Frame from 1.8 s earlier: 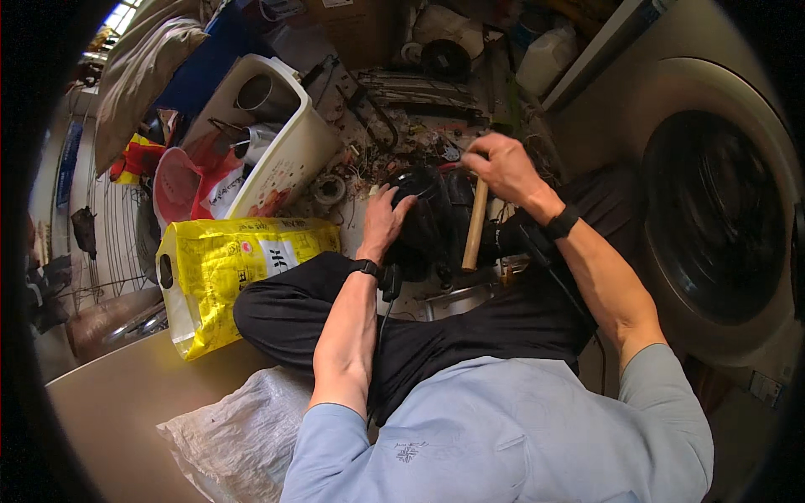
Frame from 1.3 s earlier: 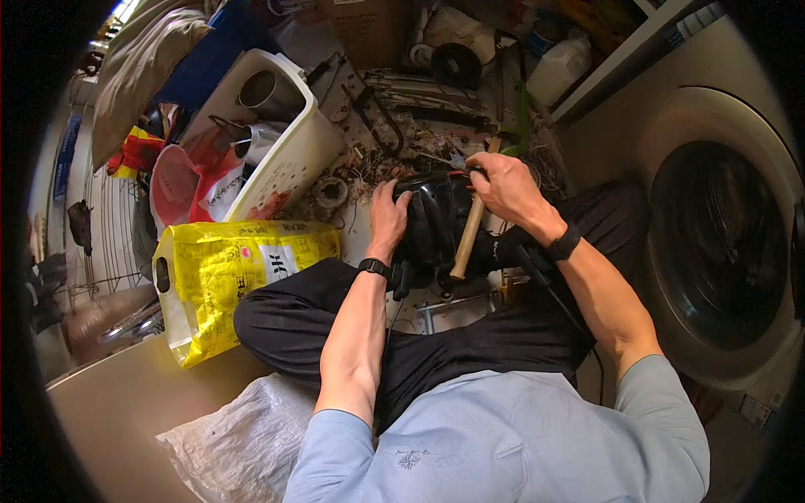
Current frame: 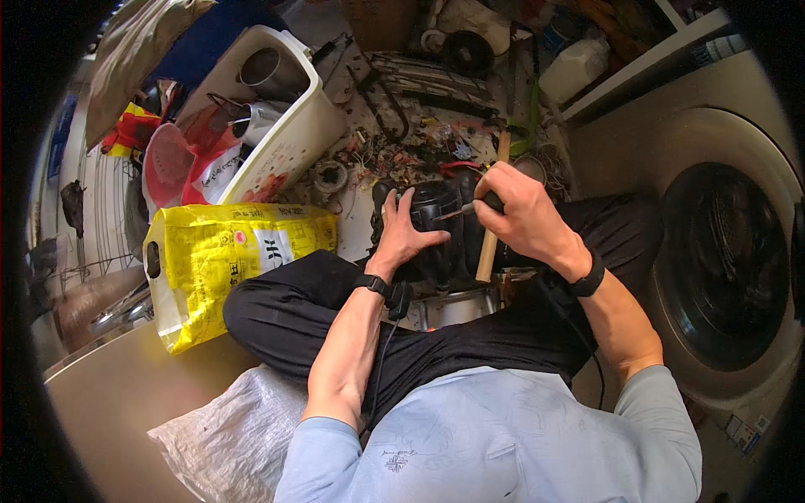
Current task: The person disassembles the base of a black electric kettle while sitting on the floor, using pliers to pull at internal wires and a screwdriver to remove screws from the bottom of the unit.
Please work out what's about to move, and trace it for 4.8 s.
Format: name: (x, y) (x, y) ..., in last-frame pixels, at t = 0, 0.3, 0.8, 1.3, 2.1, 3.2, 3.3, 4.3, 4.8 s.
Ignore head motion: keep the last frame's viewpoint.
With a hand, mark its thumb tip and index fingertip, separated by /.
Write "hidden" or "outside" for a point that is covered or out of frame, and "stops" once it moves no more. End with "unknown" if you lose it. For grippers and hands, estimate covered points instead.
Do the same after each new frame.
black electric kettle: (434, 229) (430, 226) (422, 199) (423, 180) (433, 177) (420, 183) (420, 185) (425, 186) (427, 189)
black-handled screwdriver: (470, 207) (453, 205) (445, 172) (455, 158) (470, 153) hidden hidden (438, 156) (435, 151)
left hand: (445, 238)/(409, 189) (444, 224)/(406, 181) (444, 211)/(410, 179) (455, 217)/(432, 216) (449, 213)/(433, 228) (446, 202)/(430, 216) stops
right hand: (481, 202)/(485, 192) (463, 209)/(464, 199) (443, 174)/(445, 155) (456, 162)/(459, 148) (475, 153)/(479, 144) (426, 137)/(447, 128) (425, 134)/(448, 125) (436, 149)/(463, 147) (430, 150)/(446, 141)

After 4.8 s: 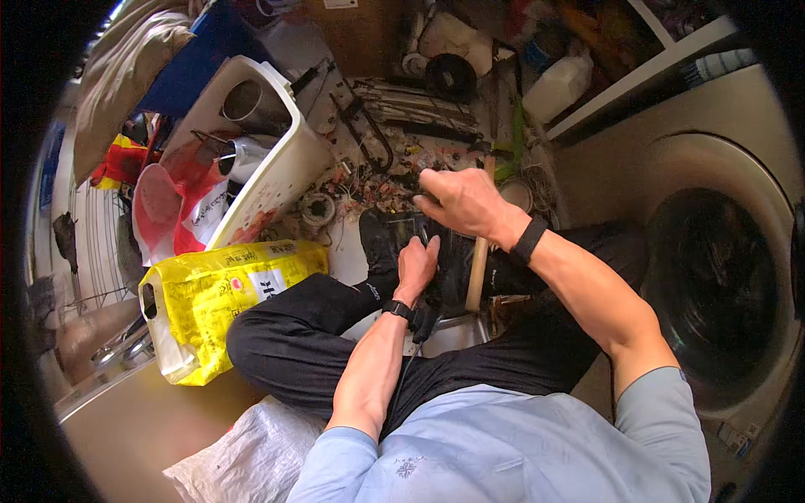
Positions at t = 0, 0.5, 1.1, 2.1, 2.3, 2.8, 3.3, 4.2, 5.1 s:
black electric kettle: (416, 239) (432, 260) stops
left hand: (438, 237)/(422, 248) (426, 209)/(424, 203) (420, 210)/(417, 204) (435, 206)/(430, 203) (438, 204)/(432, 205) (439, 204)/(433, 202) (430, 209)/(431, 207) (435, 215)/(444, 203) (430, 210)/(434, 201)
right hand: (418, 200)/(434, 192) (416, 200)/(428, 185) (416, 193)/(428, 185) (419, 186)/(439, 180) (420, 196)/(431, 182) (426, 185)/(439, 185) (422, 190)/(444, 189) (443, 204)/(450, 198) (414, 189)/(428, 173)

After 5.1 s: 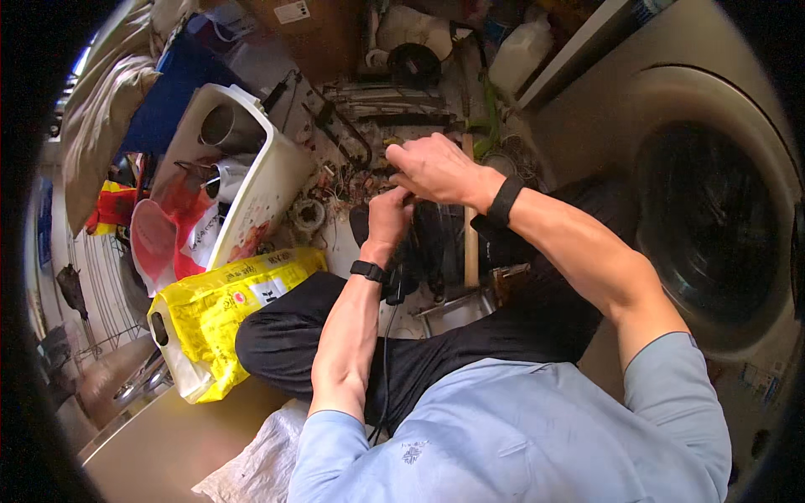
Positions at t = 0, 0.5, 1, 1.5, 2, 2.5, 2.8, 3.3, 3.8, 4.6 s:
left hand: (410, 199)/(413, 189) (403, 202)/(398, 199) (385, 214)/(383, 202) (412, 194)/(410, 182) (418, 190)/(410, 183) (414, 195)/(412, 188) (408, 191)/(403, 185) (406, 188)/(406, 176) (412, 189)/(415, 173) (419, 183)/(416, 170)
right hand: (387, 180)/(398, 163) (378, 185)/(389, 170) (424, 180)/(426, 177) (391, 183)/(406, 172) (390, 178)/(409, 163) (389, 192)/(397, 171) (388, 174)/(401, 160) (390, 175)/(402, 157) (396, 173)/(403, 155) (398, 164)/(411, 153)

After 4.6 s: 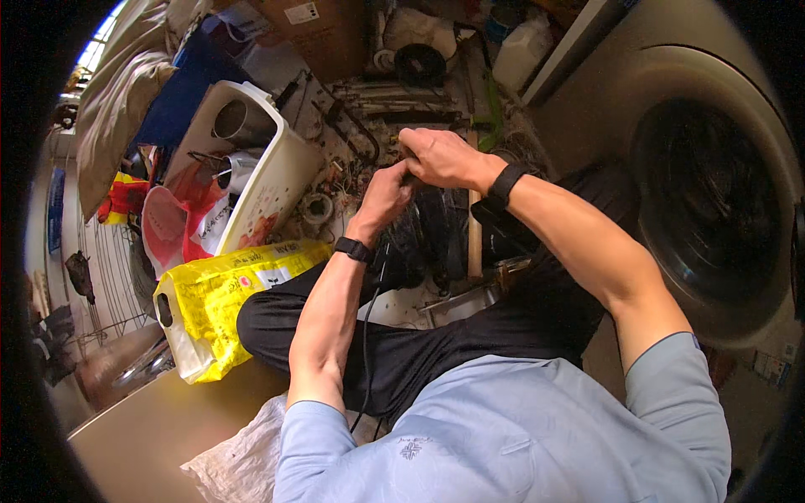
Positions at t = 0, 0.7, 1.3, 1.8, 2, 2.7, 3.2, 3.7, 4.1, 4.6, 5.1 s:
left hand: (420, 178)/(417, 166) (423, 179)/(417, 167) (421, 189)/(409, 183) (430, 224)/(425, 235) (423, 224)/(419, 233) (414, 175)/(411, 164) (411, 178)/(411, 171) (419, 180)/(414, 170) (421, 181)/(416, 170) (413, 182)/(410, 173) (413, 188)/(410, 178)

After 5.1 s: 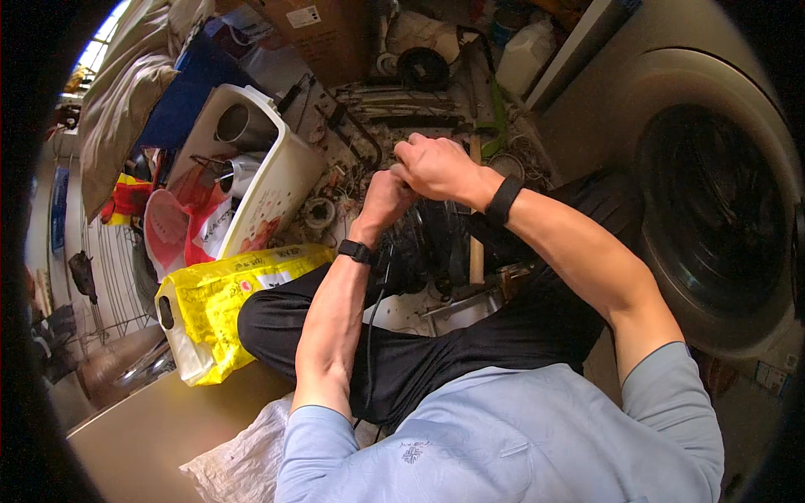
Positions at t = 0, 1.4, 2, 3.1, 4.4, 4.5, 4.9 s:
black-handled screwdriver: hidden (455, 170) (452, 179) (444, 182) (440, 185) (440, 184) (423, 176)
left hand: (420, 192)/(417, 183) (427, 216)/(410, 227) (433, 225)/(419, 235) (429, 210)/(412, 222) (427, 205)/(415, 224) (427, 205)/(415, 224) (432, 219)/(414, 228)
right hand: (407, 171)/(409, 161) (453, 164)/(460, 162) (449, 171)/(456, 166) (448, 176)/(454, 167) (449, 184)/(454, 173) (448, 184)/(452, 172) (417, 170)/(423, 154)

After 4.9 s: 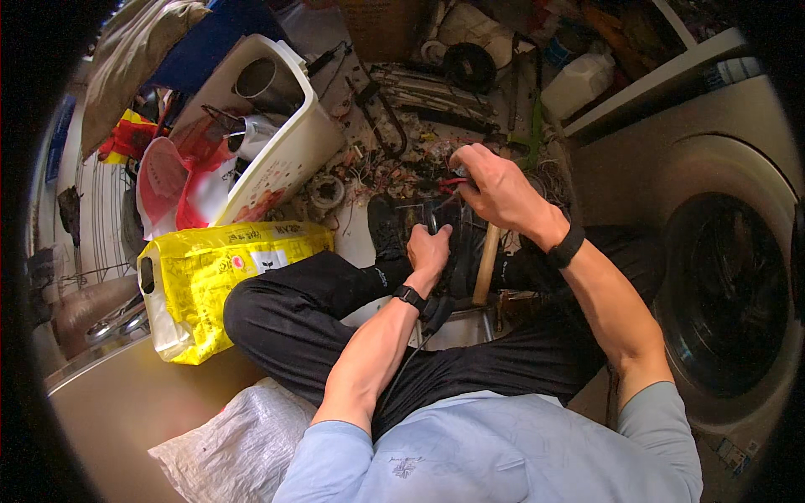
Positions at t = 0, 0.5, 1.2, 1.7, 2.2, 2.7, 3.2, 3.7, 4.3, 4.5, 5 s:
black electric kettle: (430, 238) (430, 235) (435, 232) (434, 233) (432, 234) (440, 230) (432, 233) (435, 230) (428, 217) (440, 216) (414, 236)
black-handled screwdriver: (459, 189) (453, 188) (464, 190) (472, 128) (492, 220) (496, 205) (475, 199) (475, 196) (465, 200) (478, 198) (449, 220)
left hand: (447, 226)/(425, 230) (449, 227)/(432, 235) (453, 235)/(435, 234) (458, 251)/(442, 249) (454, 254)/(440, 246) (454, 239)/(450, 241) (428, 221)/(419, 233) (393, 183)/(407, 197) (387, 180)/(398, 184) (393, 179)/(399, 174) (379, 195)/(376, 201)
right hand: (454, 180)/(464, 165) (456, 175)/(455, 160) (467, 179)/(464, 172) (485, 174)/(483, 151) (509, 218)/(506, 209) (506, 221)/(515, 219) (489, 215)/(497, 211) (478, 226)/(488, 224) (460, 224)/(474, 230) (463, 219)/(473, 227) (445, 236)/(449, 239)

